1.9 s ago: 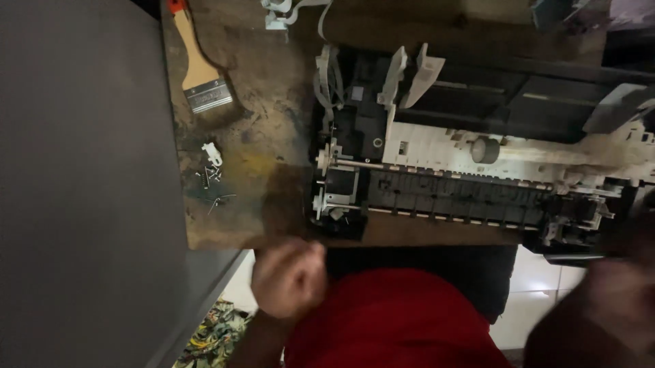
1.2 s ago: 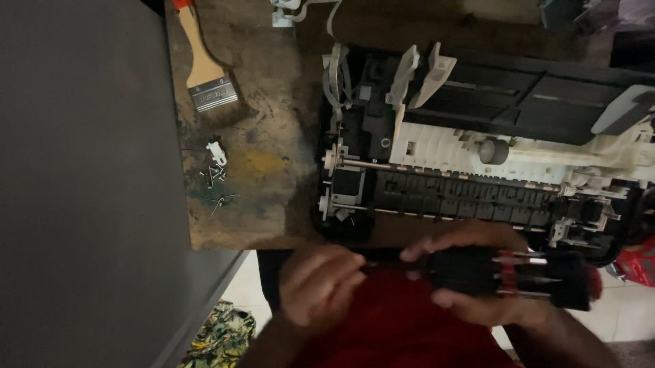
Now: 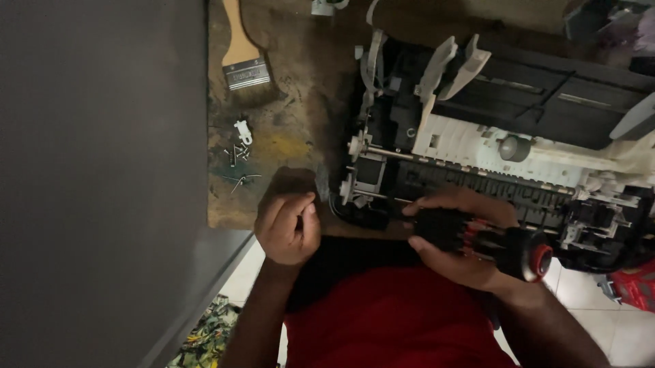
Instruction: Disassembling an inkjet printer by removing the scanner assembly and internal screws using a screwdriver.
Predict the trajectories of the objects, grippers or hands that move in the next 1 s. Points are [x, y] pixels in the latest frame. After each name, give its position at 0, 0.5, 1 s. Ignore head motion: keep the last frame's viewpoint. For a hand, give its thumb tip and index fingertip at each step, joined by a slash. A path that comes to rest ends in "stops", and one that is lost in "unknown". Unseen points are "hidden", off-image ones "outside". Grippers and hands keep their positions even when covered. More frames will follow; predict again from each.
black and red multi-bit screwdriver: [471, 237] [510, 263] [532, 274]
left hand: [306, 203]/[311, 197] [354, 233]/[346, 213] [380, 226]/[374, 211]
right hand: [413, 236]/[418, 205] [440, 255]/[450, 219] [449, 267]/[461, 226]

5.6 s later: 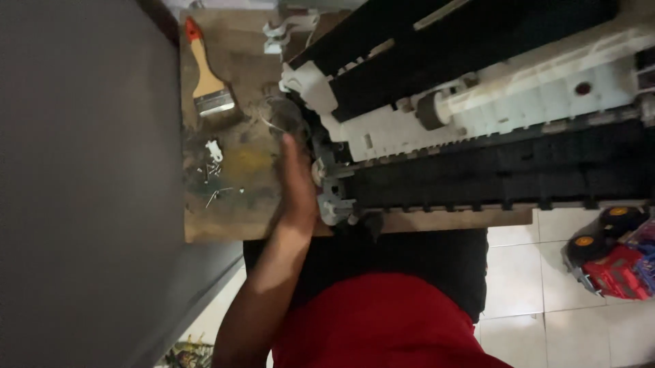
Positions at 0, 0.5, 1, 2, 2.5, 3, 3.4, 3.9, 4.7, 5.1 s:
black and red multi-bit screwdriver: hidden hidden hidden [623, 217] [485, 227] [411, 199] [392, 190] [425, 204] [452, 210] [458, 214]
open inkjet printer chassis: [486, 114] [473, 130] [440, 145] [430, 145] stops
left hand: [284, 132]/[296, 113] [279, 126]/[295, 111] [296, 126]/[288, 107] [352, 218]/[363, 211] [388, 230]/[389, 231] [271, 186]/[276, 176] [280, 182]/[290, 175] [323, 198]/[306, 172] [244, 178]/[244, 173] [245, 173]/[237, 170]

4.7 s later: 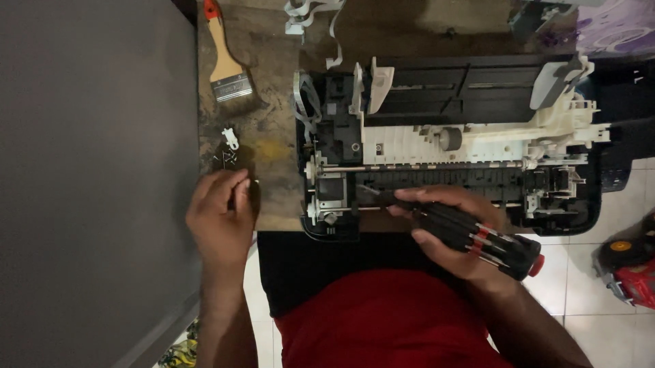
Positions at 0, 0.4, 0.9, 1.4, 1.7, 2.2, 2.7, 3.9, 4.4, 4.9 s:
black and red multi-bit screwdriver: [461, 231] [469, 234] [483, 242] [512, 256] [518, 262] [503, 275] [523, 276] [545, 270] [520, 249] [505, 241]
open inkjet printer chassis: [448, 148] [448, 148] [448, 148] [448, 148] [448, 148] [448, 148] [448, 148] [434, 150] [446, 140] [446, 146]
left hand: [247, 179]/[246, 174] [250, 171]/[241, 168] [250, 170]/[242, 166] [281, 183]/[285, 173] [286, 183]/[292, 178] [300, 199]/[300, 184] [313, 212]/[306, 188] [306, 207]/[299, 196] [314, 207]/[309, 197] [315, 213]/[308, 201]
right hand: [412, 232]/[416, 197] [414, 233]/[420, 201] [429, 237]/[435, 205] [452, 244]/[462, 214] [458, 248]/[469, 219] [444, 266]/[456, 232] [467, 262]/[479, 230] [505, 273]/[497, 242] [483, 259]/[475, 227] [463, 255]/[466, 222]

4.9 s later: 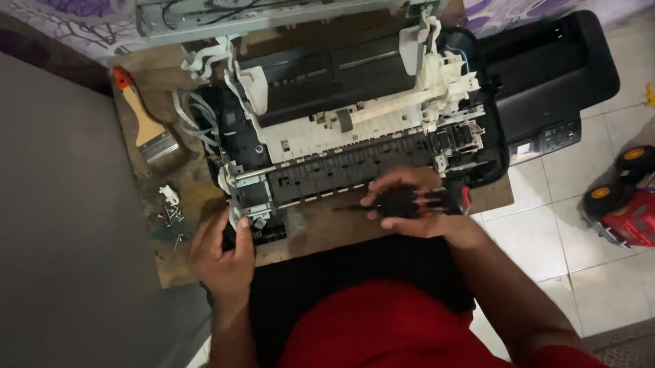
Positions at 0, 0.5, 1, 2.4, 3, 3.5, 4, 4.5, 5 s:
black and red multi-bit screwdriver: [409, 203] [382, 223] [379, 217] [383, 192] stops
open inkjet printer chassis: [350, 129] [347, 123] [347, 127] [348, 129] [358, 126] [378, 120] [393, 115] [411, 107] [416, 109]
left hand: [239, 219]/[230, 209] [239, 218]/[230, 211] [243, 218]/[232, 211] [445, 192]/[461, 177] [472, 172]/[467, 171] [462, 162]/[463, 166] [480, 160]/[466, 164] [494, 157]/[483, 159] [481, 161]/[469, 165]
right hand: [376, 226]/[373, 195] [382, 254]/[380, 198] [390, 226]/[404, 209] [485, 163]/[485, 158] [514, 165]/[507, 149] [524, 160]/[507, 153] stops

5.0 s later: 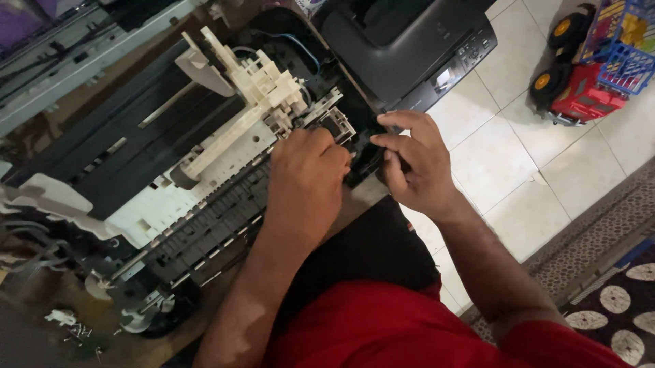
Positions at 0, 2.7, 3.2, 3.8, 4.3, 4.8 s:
black and red multi-bit screwdriver: [267, 232] [267, 232] [267, 232] [267, 232] [267, 232] [278, 258]
open inkjet printer chassis: [203, 176] [246, 142] [229, 159] [190, 185] stops
right hand: [389, 147]/[373, 141] [398, 129]/[408, 123] [379, 144]/[382, 119] [353, 192]/[343, 175] [291, 233]/[274, 219] [295, 265]/[289, 240]

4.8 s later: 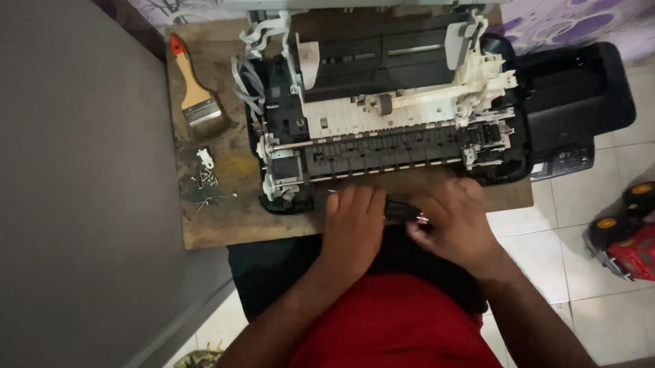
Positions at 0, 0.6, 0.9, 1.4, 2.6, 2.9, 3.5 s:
black and red multi-bit screwdriver: [399, 210] [414, 110] [350, 67] [334, 71] [337, 75] [341, 54] [354, 50]
left hand: [380, 211]/[381, 194] [352, 141]/[356, 137] [328, 112]/[319, 115] [325, 113]/[314, 116] [330, 116]/[319, 116] [328, 105]/[317, 113] [342, 111]/[320, 112]
right hand: [405, 225]/[413, 201] [384, 138]/[438, 59] [335, 94]/[344, 13] [316, 93]/[318, 18] [315, 65]/[304, 60] [308, 69]/outside [322, 46]/outside

